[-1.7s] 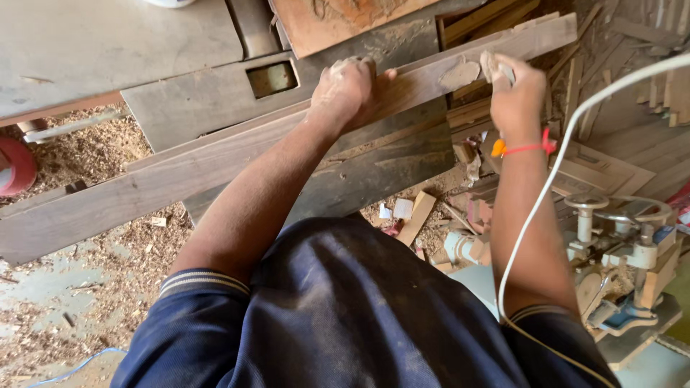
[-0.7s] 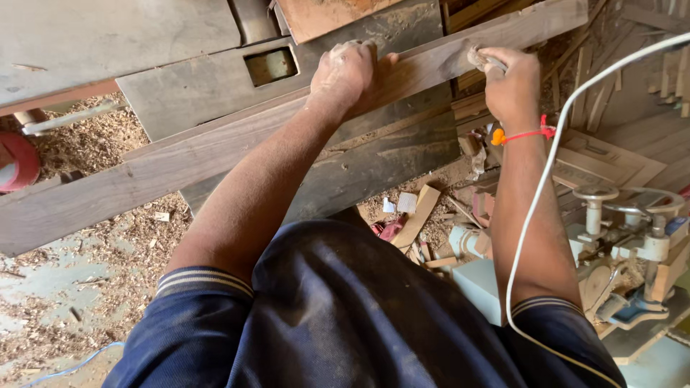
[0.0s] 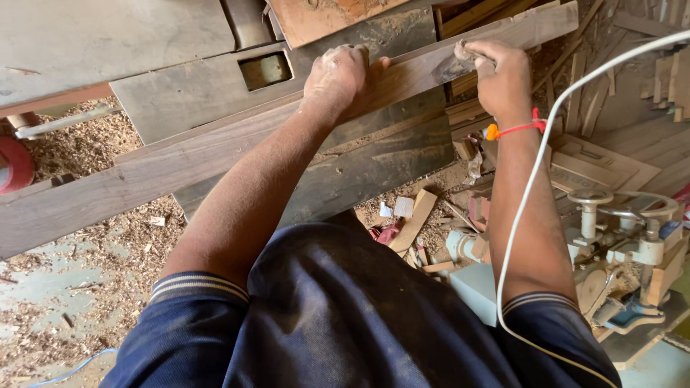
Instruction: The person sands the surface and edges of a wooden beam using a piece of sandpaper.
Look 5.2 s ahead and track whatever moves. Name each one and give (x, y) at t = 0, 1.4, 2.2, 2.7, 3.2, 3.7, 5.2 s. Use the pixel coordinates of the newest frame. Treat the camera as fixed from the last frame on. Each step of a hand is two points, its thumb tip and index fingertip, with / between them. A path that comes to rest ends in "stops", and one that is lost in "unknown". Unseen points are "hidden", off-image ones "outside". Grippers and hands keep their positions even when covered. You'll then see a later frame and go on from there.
long wooden beam with mortises: (293, 124) (304, 118) (330, 103) (347, 100) (361, 97) (368, 94) (357, 98)
small stained sandpaper piece: (469, 52) (491, 50) (472, 63) (512, 42) (489, 80) (489, 47) hidden
left hand: (381, 59)/(355, 61) (373, 57)/(347, 74) (389, 57)/(357, 69) (394, 62)/(362, 69) (394, 61)/(360, 67) (393, 63)/(361, 68) (384, 62)/(350, 74)
right hand: (482, 61)/(470, 44) (502, 64)/(493, 44) (486, 72)/(476, 58) (520, 49)/(513, 35) (502, 81)/(492, 69) (496, 51)/(492, 44) unknown

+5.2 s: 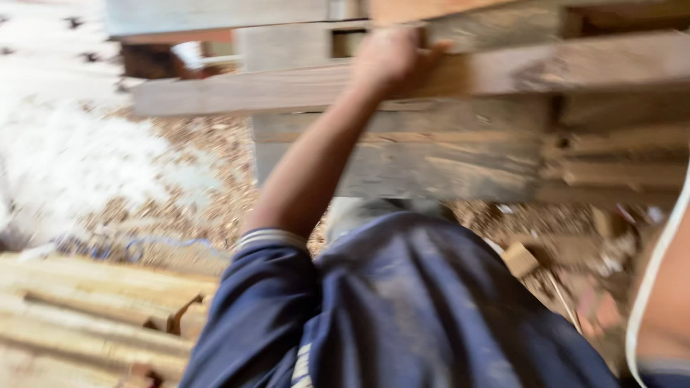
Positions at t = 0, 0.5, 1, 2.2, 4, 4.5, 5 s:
long wooden beam with mortises: (415, 75) (412, 86) (412, 86) (465, 81) (442, 142) (438, 139) (431, 110)
small stained sandpaper piece: hidden (609, 96) (561, 119) (590, 145) hidden (548, 10) (548, 10)
left hand: (450, 40)/(417, 49) (446, 127)/(444, 115) (326, 117)/(327, 101) (340, 127)/(335, 57) (310, 163)/(316, 137) (303, 154)/(308, 125) (294, 127)/(302, 84)

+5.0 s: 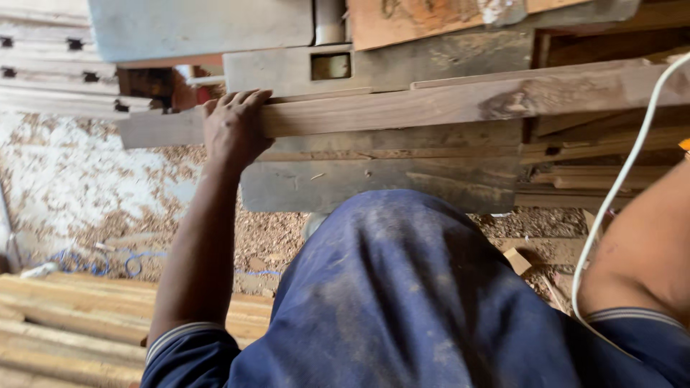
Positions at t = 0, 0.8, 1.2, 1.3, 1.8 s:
long wooden beam with mortises: (404, 110) (459, 111) (469, 105) (469, 103) (459, 111)
left hand: (266, 134)/(269, 93) (281, 117)/(293, 71) (284, 115)/(296, 72) (284, 114)/(296, 71) (286, 130)/(293, 82)

